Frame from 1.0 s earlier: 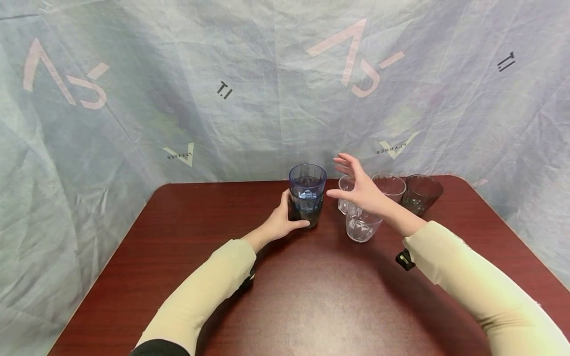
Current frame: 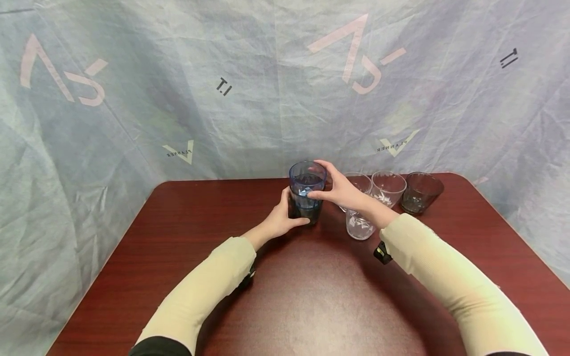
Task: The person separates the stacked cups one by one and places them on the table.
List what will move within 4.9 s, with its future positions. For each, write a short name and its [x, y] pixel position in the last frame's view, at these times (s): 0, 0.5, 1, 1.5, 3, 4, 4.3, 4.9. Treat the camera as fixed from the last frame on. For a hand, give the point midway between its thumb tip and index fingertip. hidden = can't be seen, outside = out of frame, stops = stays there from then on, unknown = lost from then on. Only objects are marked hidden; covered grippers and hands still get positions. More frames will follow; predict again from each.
blue translucent cup: [307, 183] [308, 184] [307, 184] [307, 185] [341, 165] [424, 189] [416, 205] [405, 216]
right hand: [313, 178] [312, 178] [311, 180] [312, 180] [348, 162] [432, 188] [423, 202] [411, 214]

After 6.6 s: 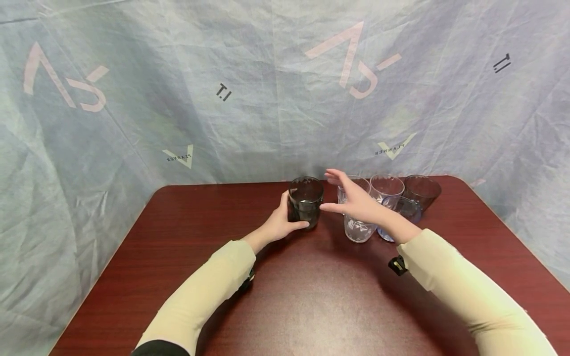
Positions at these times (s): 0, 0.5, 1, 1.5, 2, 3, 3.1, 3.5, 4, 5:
dark gray translucent cup: [306, 199] [306, 198] [307, 199] [306, 199] [310, 192] [367, 165] [377, 164] [429, 177] [464, 196] [440, 224]
right hand: [325, 188] [311, 191] [310, 192] [310, 192] [313, 184] [374, 160] [384, 161] [438, 174] [471, 194] [449, 217]

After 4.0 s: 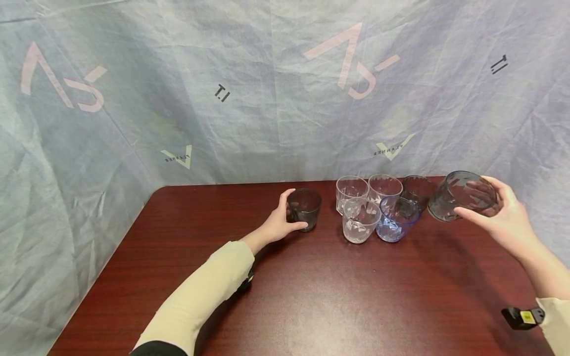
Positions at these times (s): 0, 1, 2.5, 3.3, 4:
dark gray translucent cup: [461, 197] [438, 224] [435, 223] stops
dark gray translucent cup: [305, 211] [305, 211] [314, 219] [366, 253] [372, 252]
left hand: [301, 206] [302, 206] [313, 216] [363, 250] [371, 248]
right hand: [468, 195] [447, 217] stops

